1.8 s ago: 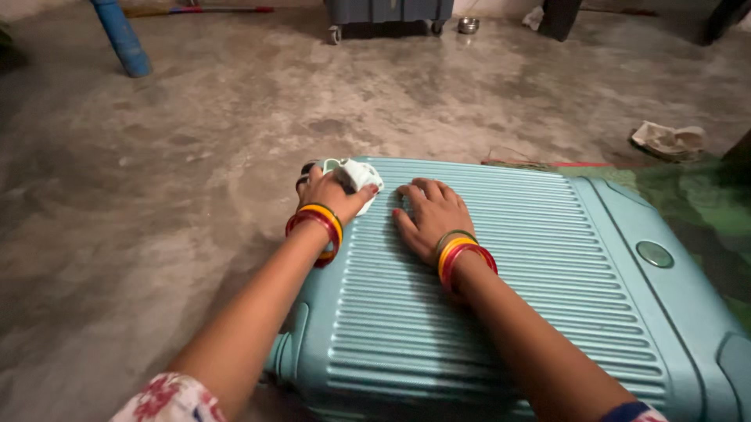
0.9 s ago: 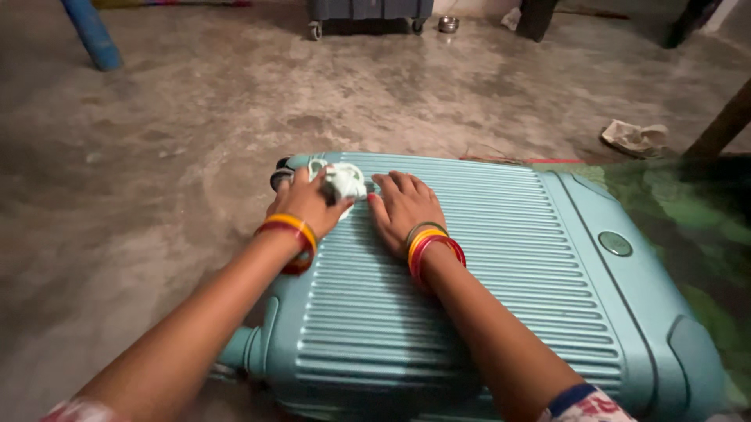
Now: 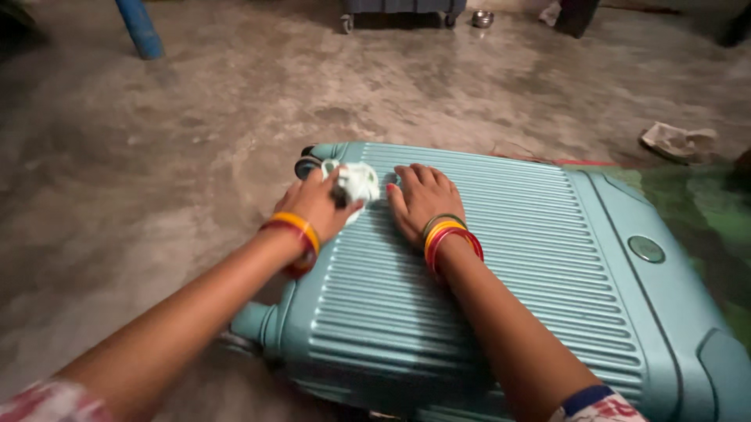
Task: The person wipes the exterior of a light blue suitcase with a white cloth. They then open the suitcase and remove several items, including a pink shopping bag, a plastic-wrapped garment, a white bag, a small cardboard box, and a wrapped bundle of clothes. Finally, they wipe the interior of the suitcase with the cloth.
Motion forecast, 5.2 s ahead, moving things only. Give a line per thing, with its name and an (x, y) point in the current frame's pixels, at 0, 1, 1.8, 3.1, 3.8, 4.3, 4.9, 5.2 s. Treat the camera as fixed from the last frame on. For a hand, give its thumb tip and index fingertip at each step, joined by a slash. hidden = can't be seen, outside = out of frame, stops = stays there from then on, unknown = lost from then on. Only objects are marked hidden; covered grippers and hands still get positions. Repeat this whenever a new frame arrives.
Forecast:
white cloth: (353, 184) (351, 239) (365, 243) (343, 176) (358, 184) (389, 295) (362, 218) (350, 251)
left hand: (361, 205)/(342, 170) (356, 265)/(343, 222) (364, 274)/(359, 227) (326, 274)/(313, 182) (338, 279)/(326, 198) (338, 284)/(331, 185) (342, 210)/(329, 174) (339, 201)/(322, 171)
right hand: (391, 188)/(399, 169) (393, 186)/(401, 167) (394, 182)/(403, 164) (358, 183)/(339, 156) (379, 187)/(376, 166) (376, 314)/(387, 297) (349, 241)/(356, 209) (358, 279)/(340, 247)

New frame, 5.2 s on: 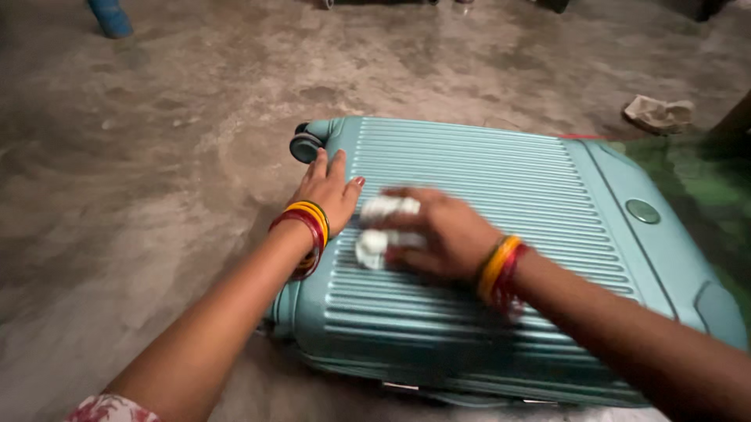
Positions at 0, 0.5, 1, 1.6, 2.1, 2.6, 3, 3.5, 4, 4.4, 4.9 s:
white cloth: (384, 230) (392, 175) (392, 150) (372, 241) (393, 145) (393, 169) (413, 146) (531, 175) (526, 219) (531, 162) (552, 266)
left hand: (359, 180)/(338, 149) (361, 177)/(344, 148) (360, 180)/(342, 149) (361, 181)/(345, 153) (362, 177)/(346, 147) (363, 179)/(347, 150) (373, 183)/(356, 152) (453, 186)/(436, 150) (453, 186)/(437, 152) (468, 188)/(450, 152) (482, 185)/(457, 151)
right hand: (394, 259)/(373, 226) (397, 196)/(396, 168) (400, 152)/(394, 129) (372, 273)/(370, 245) (394, 159)/(400, 139) (402, 185)/(396, 147) (423, 158)/(420, 137) (539, 187)/(532, 160) (546, 249)/(533, 219) (528, 167)/(527, 142) (565, 286)/(553, 248)

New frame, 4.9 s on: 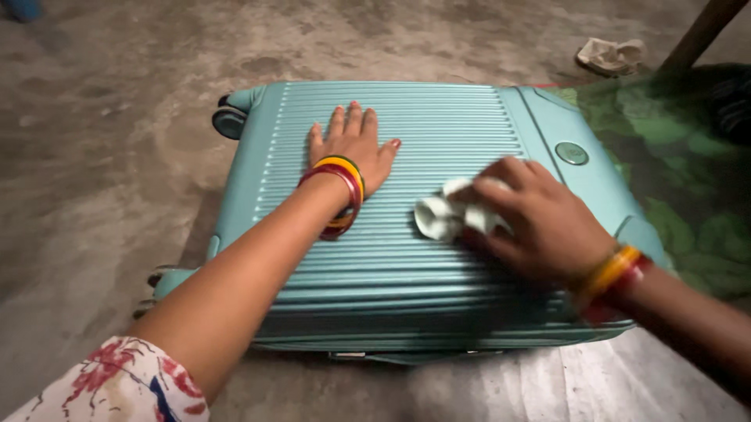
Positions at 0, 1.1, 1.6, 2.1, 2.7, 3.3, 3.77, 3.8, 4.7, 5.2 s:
white cloth: (455, 212) (510, 160) (495, 145) (488, 100) (529, 216) (485, 103) (596, 147) (596, 136) (516, 125) (514, 121)
left hand: (394, 140)/(370, 109) (411, 137)/(386, 103) (408, 139)/(385, 105) (411, 138)/(389, 103) (408, 142)/(387, 108) (410, 140)/(391, 105) (415, 136)/(392, 102) (416, 135)/(393, 100) (426, 140)/(391, 101) (421, 137)/(387, 98)
right hand: (468, 230)/(456, 194) (519, 164)/(503, 144) (517, 161)/(499, 134) (501, 105)/(492, 83) (558, 249)/(513, 208) (508, 120)/(491, 99) (604, 172)/(597, 144) (602, 155)/(600, 129) (524, 140)/(510, 120) (520, 149)/(512, 128)

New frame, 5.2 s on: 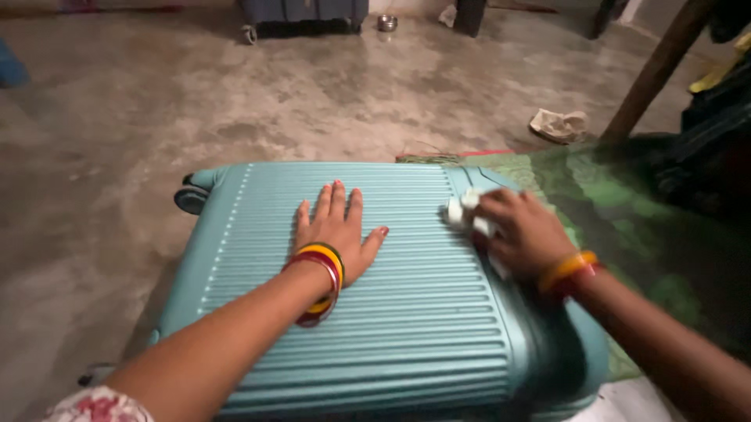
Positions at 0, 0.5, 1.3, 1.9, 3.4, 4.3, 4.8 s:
white cloth: (472, 213) (473, 186) (470, 247) (265, 252) (285, 161) (367, 197) (390, 215)
left hand: (384, 228)/(353, 187) (387, 230)/(358, 188) (392, 228)/(363, 188) (190, 275)/(200, 273) (210, 222)/(208, 234) outside/(164, 421) outside
right hand: (478, 240)/(471, 219) (474, 201)/(473, 187) (502, 283)/(457, 259) (277, 279)/(238, 260) (277, 177)/(270, 159) (352, 214)/(353, 168) outside

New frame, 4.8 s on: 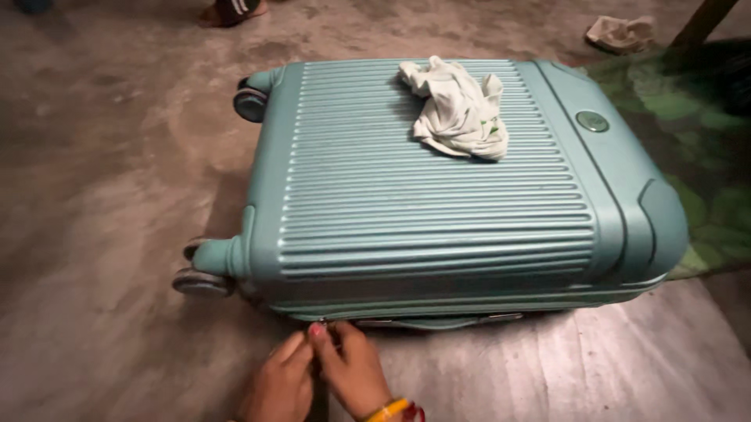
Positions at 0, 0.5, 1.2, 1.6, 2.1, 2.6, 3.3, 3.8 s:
white cloth: (455, 109) (455, 109) (455, 109) (455, 109) (455, 109) (455, 109) (493, 100) outside
light blue suitcase: (440, 185) (453, 182) (430, 176) (454, 165) (473, 154) (469, 149) (524, 147) (524, 147)
left hand: (303, 366)/(317, 332) (414, 295)/(431, 217) (627, 186)/(645, 106) (645, 185)/(656, 109) (642, 180)/(674, 106) (624, 150)/(671, 113) (497, 149)/(511, 106) (594, 315)/(676, 209)
right hand: (319, 334)/(322, 342) (475, 331)/(471, 325) (684, 233)/(675, 234) (724, 256)/(729, 264) (615, 102)/(624, 112) (562, 92)/(559, 93) (642, 143)/(641, 78) outside

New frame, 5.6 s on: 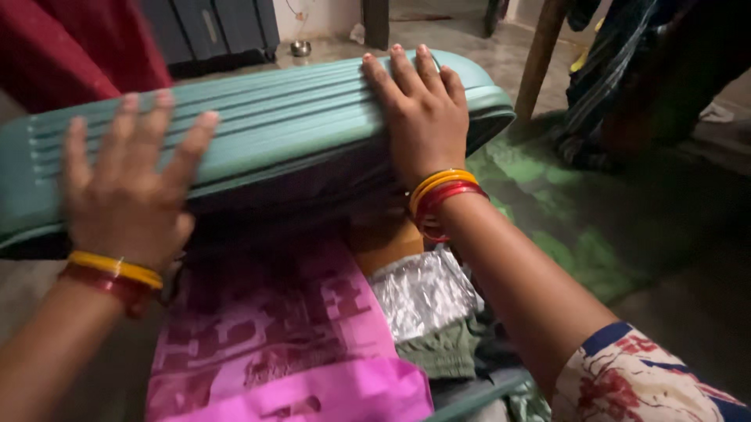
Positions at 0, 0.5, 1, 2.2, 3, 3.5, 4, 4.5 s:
light blue suitcase: (287, 223) (282, 190) (286, 204) (302, 237) (326, 244) stops
pink shopping bag: (276, 346) (276, 346) (276, 346) (276, 346) (276, 346) (276, 346) (276, 346) (219, 346)
right hand: (399, 98)/(371, 55) (424, 52)/(402, 3) (461, 16)/outside (389, 163)/(411, 154) (310, 179)/(305, 161) (264, 278)/(282, 247) (303, 336)/(287, 320) (359, 417)/(343, 368)

